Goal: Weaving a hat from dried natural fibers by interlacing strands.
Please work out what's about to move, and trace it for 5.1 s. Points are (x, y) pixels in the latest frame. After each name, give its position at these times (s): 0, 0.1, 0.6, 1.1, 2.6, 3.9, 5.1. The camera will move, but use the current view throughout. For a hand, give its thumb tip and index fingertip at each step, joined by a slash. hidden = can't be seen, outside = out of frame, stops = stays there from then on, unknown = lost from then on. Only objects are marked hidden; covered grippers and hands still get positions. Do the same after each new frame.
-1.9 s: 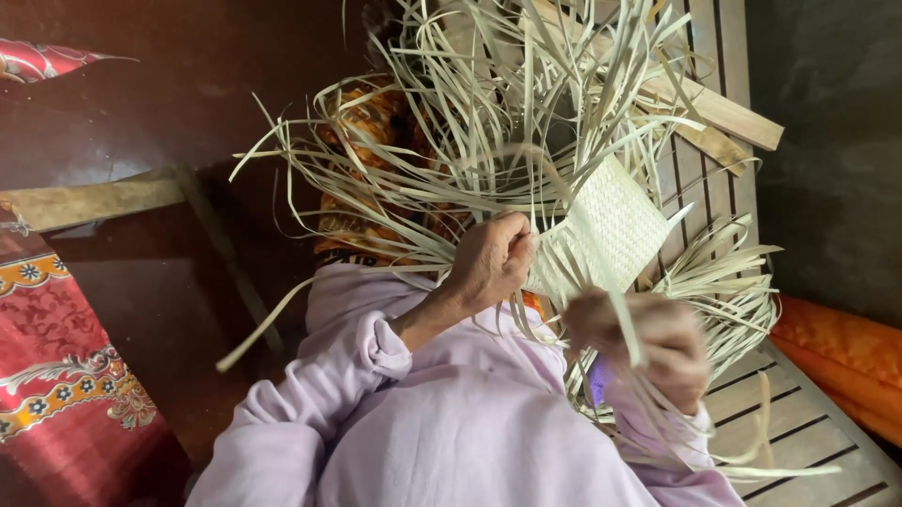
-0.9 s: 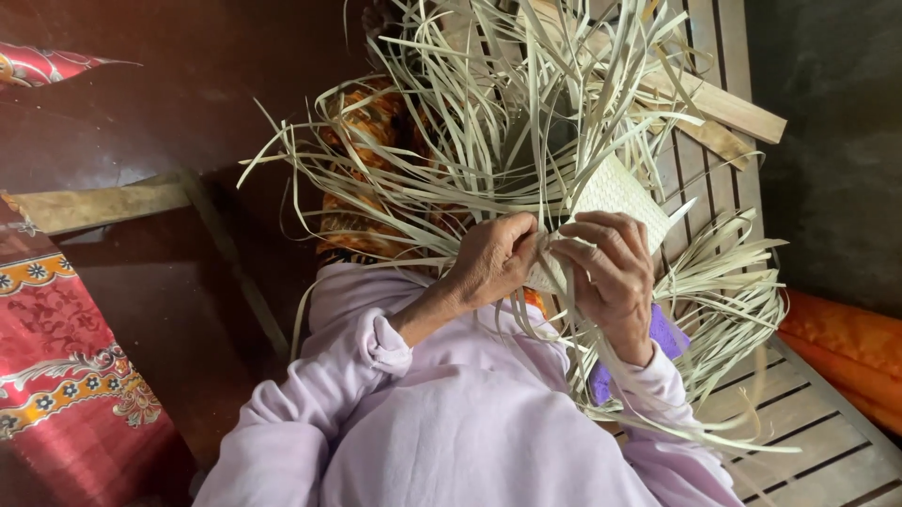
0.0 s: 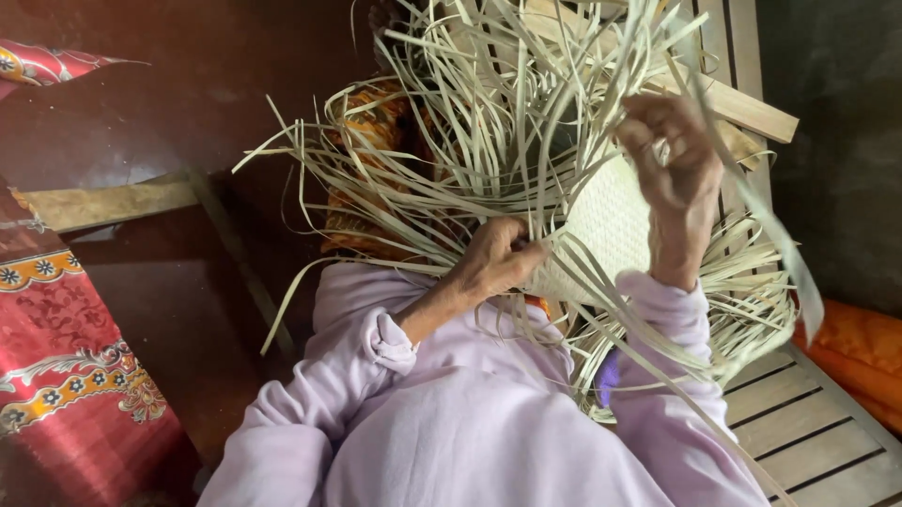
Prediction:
partly woven straw hat with loose strands: (581, 206) (578, 208) (586, 202) (585, 196) (580, 200) (590, 188) (585, 193)
left hand: (549, 247)/(539, 262) (542, 242)/(534, 259) (554, 236)/(532, 255) (558, 221)/(540, 250) (520, 250)/(489, 248) (518, 221)/(518, 230) (512, 219)/(517, 220)
right hand: (633, 124)/(629, 110) (565, 177)/(570, 170) (550, 213)/(556, 209) (540, 215)/(541, 204) (661, 356)/(658, 388) (557, 242)/(560, 223) (557, 206)/(549, 206)

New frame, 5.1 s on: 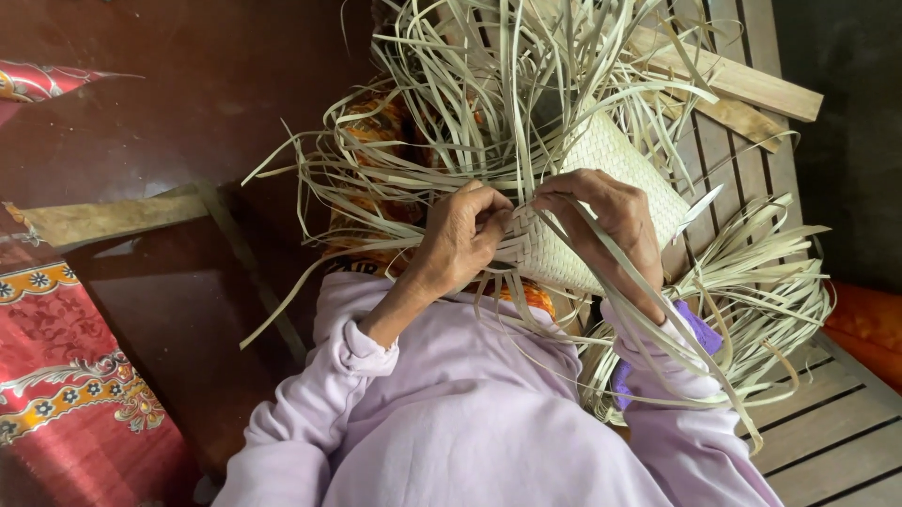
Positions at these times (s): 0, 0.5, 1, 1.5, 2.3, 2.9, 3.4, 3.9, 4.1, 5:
left hand: (506, 215)/(511, 215) (506, 203)/(514, 209) (527, 206)/(518, 226) (532, 213)/(527, 218) (531, 210)/(526, 225) (541, 205)/(537, 226) (543, 213)/(515, 231) (542, 213)/(542, 221) (547, 213)/(543, 226) (543, 230)/(537, 245)
right hand: (547, 198)/(538, 198) (543, 233)/(542, 237) (533, 244)/(530, 242) (555, 261)/(536, 257) (542, 176)/(537, 175) (550, 224)/(557, 227) (681, 277)/(674, 293) (573, 232)/(563, 206) (569, 249)/(561, 207) (566, 255)/(553, 215)

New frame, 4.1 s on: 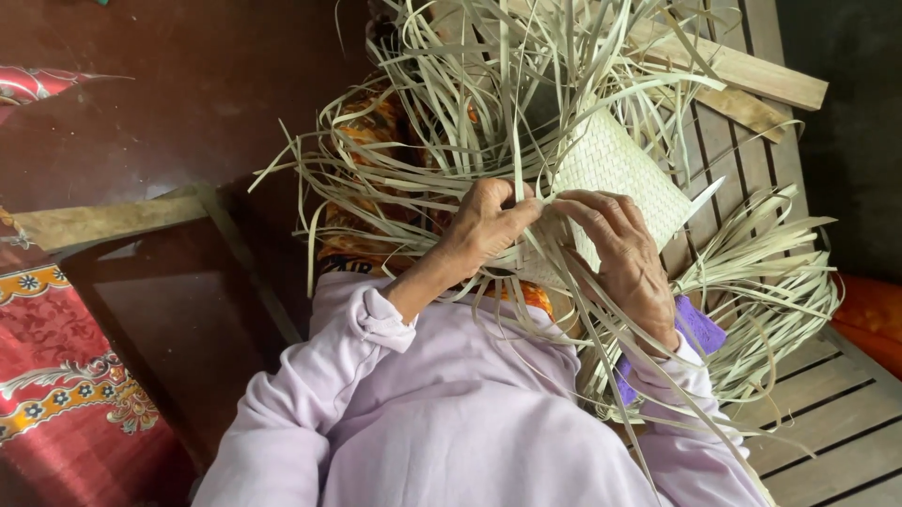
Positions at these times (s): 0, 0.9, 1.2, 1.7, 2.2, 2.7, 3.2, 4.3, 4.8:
partly woven straw hat with loose strands: (575, 179) (572, 181) (572, 180) (571, 178) (568, 172) (589, 186) (602, 177) (589, 179) (579, 168)
left hand: (540, 209)/(537, 222) (536, 226)/(530, 241) (547, 225)/(540, 241) (539, 216)/(533, 237) (521, 207)/(526, 224) (578, 191)/(571, 203) (596, 191)/(589, 187) outside (550, 170)/(524, 181)
right hand: (562, 244)/(553, 202) (560, 250)/(545, 210) (550, 227)/(541, 223) (563, 190)/(550, 188) (540, 218)/(542, 212) (562, 244)/(567, 235) (633, 225)/(575, 219) (551, 226)/(526, 245) (540, 217)/(528, 241)

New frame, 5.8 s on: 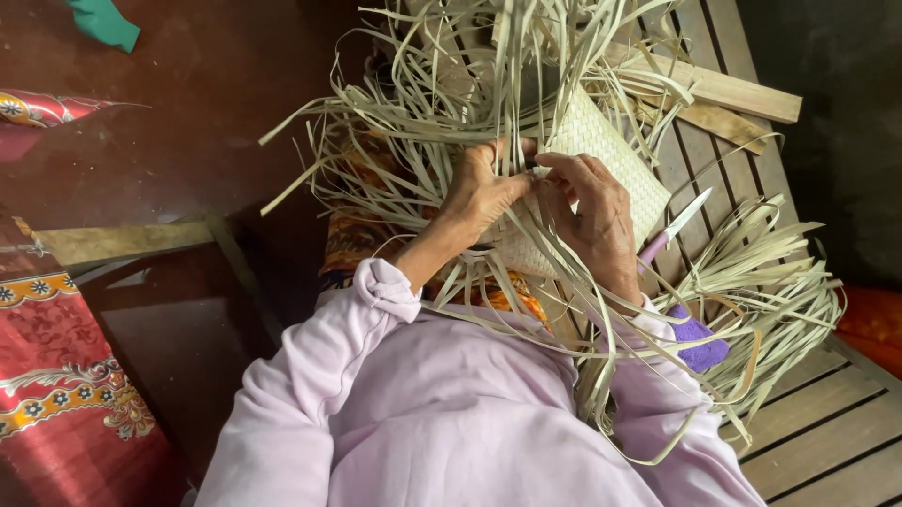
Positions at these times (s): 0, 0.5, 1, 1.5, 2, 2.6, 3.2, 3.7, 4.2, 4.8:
partly woven straw hat with loose strands: (558, 166) (555, 166) (566, 173) (568, 181) (576, 193) (575, 191) (605, 197) (599, 196) (558, 185) (554, 181)
left hand: (554, 181)/(542, 154) (530, 173)/(519, 153) (553, 173)/(521, 194) (547, 183)/(523, 205) (560, 188)/(540, 200) (552, 187)/(538, 192) (550, 208)/(551, 171) (213, 121)/(209, 109) (503, 188)/(487, 173) (487, 197)/(494, 203)
right hand: (541, 185)/(537, 159) (538, 184)/(531, 158) (545, 199)/(557, 189) (547, 217)/(551, 211) (547, 244)/(548, 232) (546, 273)/(548, 268) (542, 235)/(537, 227) (551, 216)/(547, 191) (534, 229)/(566, 159) (520, 234)/(542, 172)

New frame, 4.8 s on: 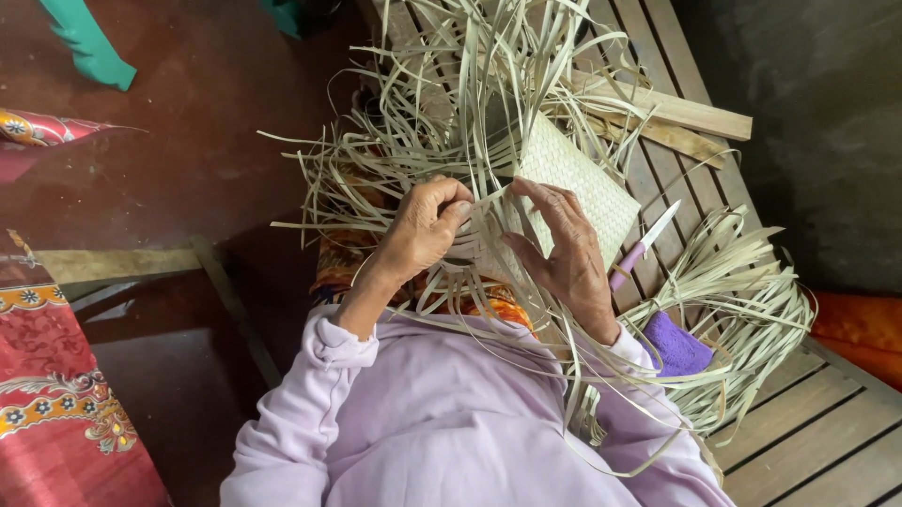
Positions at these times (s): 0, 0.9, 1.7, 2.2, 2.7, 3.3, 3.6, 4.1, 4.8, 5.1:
right hand: (501, 235)/(518, 174) (481, 281)/(490, 251) (487, 246)/(491, 211) (478, 267)/(461, 255) (509, 229)/(502, 230) (669, 156)/(596, 133) (599, 174)/(603, 144) (516, 175)/(481, 175) (504, 205)/(502, 208) (509, 213)/(510, 221)

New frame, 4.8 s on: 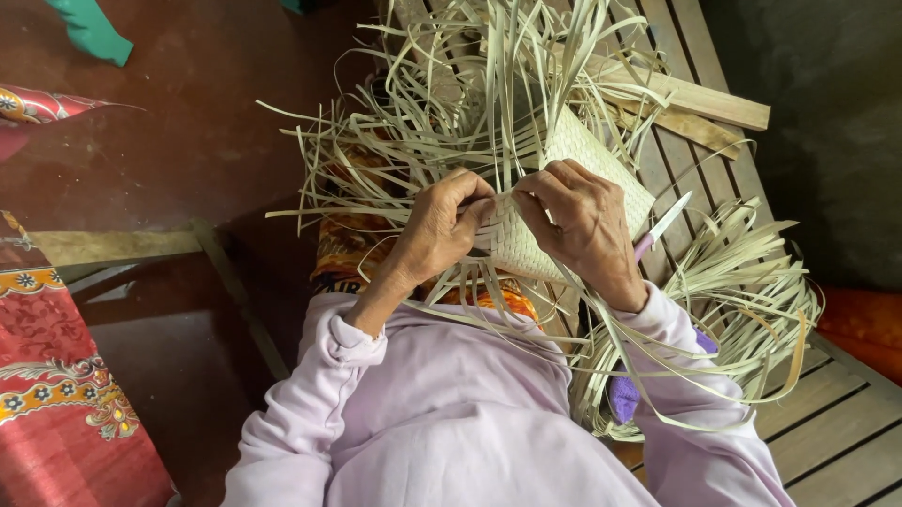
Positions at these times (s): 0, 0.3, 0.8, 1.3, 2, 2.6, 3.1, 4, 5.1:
right hand: (518, 194)/(516, 197) (522, 202)/(523, 211) (533, 191)/(533, 201) (525, 173)/(533, 181) (518, 176)/(524, 174) (520, 175)/(525, 174) (522, 172)/(527, 172) (524, 166)/(534, 170) (531, 166)/(521, 168)

